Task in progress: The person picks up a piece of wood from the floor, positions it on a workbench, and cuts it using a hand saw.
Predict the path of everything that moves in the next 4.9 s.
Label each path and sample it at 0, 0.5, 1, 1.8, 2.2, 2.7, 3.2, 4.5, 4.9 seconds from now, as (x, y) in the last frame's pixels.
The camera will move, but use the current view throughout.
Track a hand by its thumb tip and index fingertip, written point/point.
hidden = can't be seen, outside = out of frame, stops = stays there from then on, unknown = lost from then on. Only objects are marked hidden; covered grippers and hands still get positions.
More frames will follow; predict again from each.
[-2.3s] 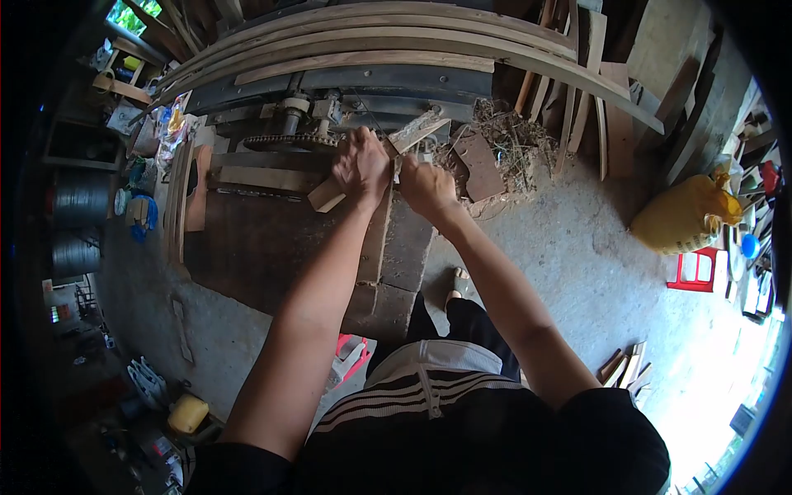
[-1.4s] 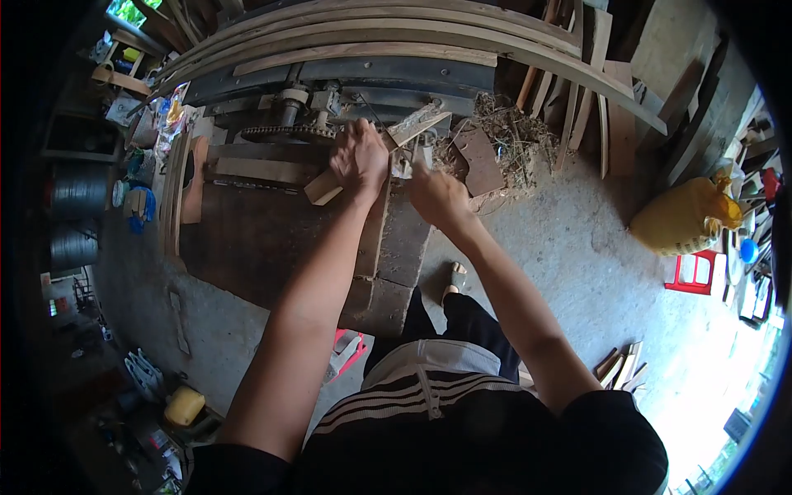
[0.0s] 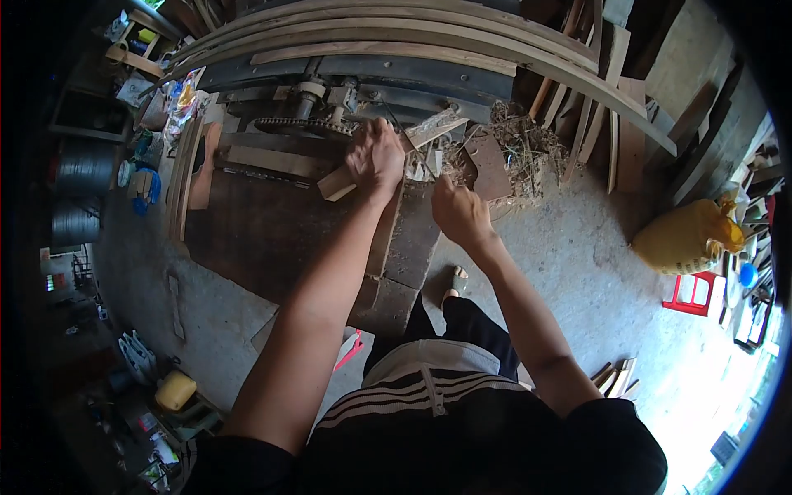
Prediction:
thin-bladed hand saw: (422, 160) (412, 147) (403, 135) (403, 143) (408, 147) (410, 150) (421, 167) stops
right hand: (441, 195)/(446, 195) (432, 179)/(437, 182) (424, 165)/(426, 164) (421, 165)/(422, 170) (423, 173)/(428, 177) (425, 180)/(430, 181) (438, 202)/(442, 203) (433, 197)/(436, 196) (441, 208)/(443, 207)

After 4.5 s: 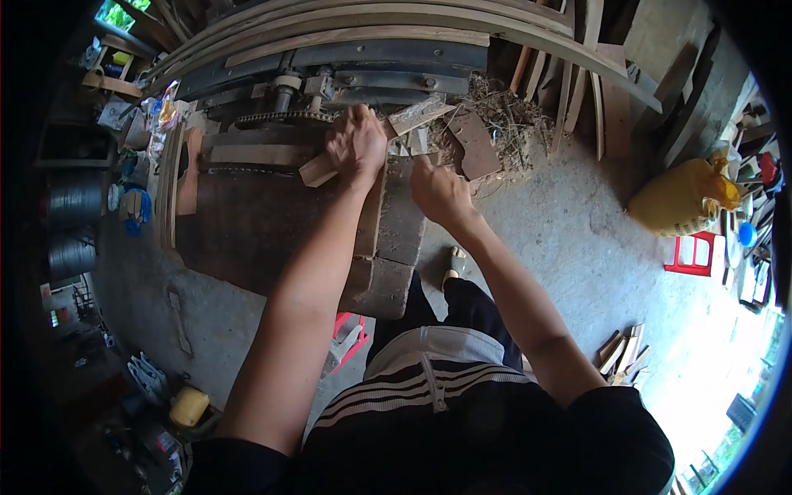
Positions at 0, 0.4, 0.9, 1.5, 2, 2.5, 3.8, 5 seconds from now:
thin-bladed hand saw: (401, 142) (404, 144) (409, 153) (406, 140) (392, 134) (403, 144) (380, 118) (393, 139)
right hand: (417, 169)/(421, 169) (426, 179)/(428, 179) (426, 178)/(430, 179) (432, 165)/(435, 171) (415, 159)/(418, 162) (422, 172)/(426, 174) (400, 150)/(406, 145) (416, 170)/(425, 169)

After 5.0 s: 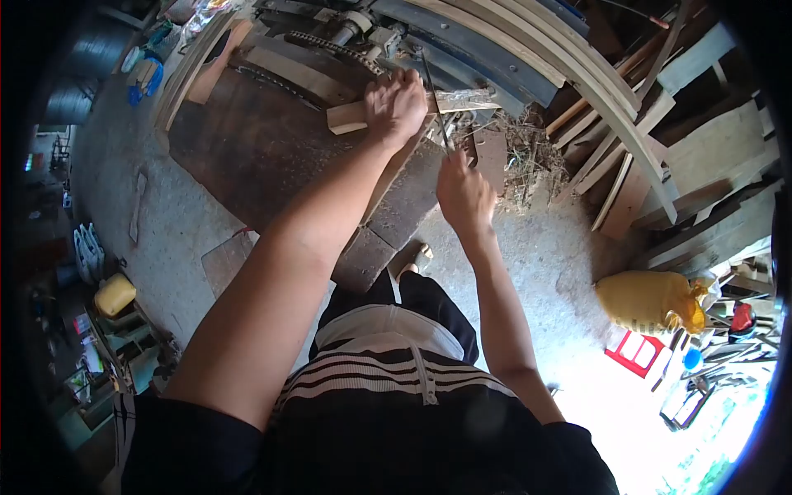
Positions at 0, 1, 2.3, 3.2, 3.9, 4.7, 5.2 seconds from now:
short wooden board: (403, 109) (413, 118) stops
thin-bladed hand saw: (441, 124) (444, 106) (445, 125) (449, 149) (443, 119) stops
left hand: (416, 85)/(409, 84) (428, 96)/(419, 94) stops
right hand: (447, 163)/(455, 166) (448, 146)/(455, 149) (449, 162)/(456, 165) (449, 191)/(456, 190) (448, 160)/(453, 162) stops

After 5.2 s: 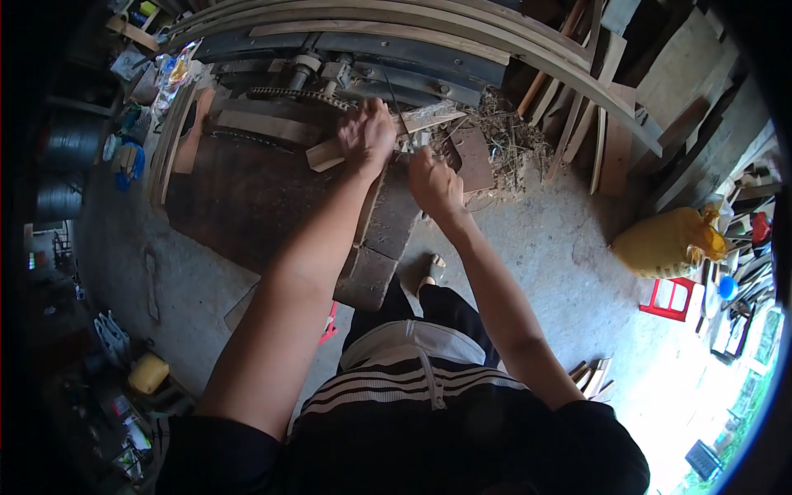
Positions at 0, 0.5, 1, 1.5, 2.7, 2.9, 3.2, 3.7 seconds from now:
short wooden board: (376, 134) (377, 133) (379, 133) (378, 133) (378, 138) (355, 142) (347, 142) (388, 138)
thin-bladed hand saw: (403, 126) (410, 139) (415, 151) (415, 150) (413, 148) (402, 135) (420, 117) (432, 121)
left hand: (384, 107)/(375, 107) (385, 105)/(376, 107) (385, 104)/(375, 105) (384, 106)/(376, 109) (385, 107)/(376, 109) (385, 106)/(376, 109) (387, 108)/(377, 110) (401, 147)/(400, 120)
right hand: (419, 163)/(425, 165) (422, 176)/(429, 176) (429, 190)/(435, 188) (426, 187)/(433, 185) (427, 186)/(431, 190) (413, 161)/(419, 164) (424, 166)/(434, 167) (430, 172)/(437, 173)

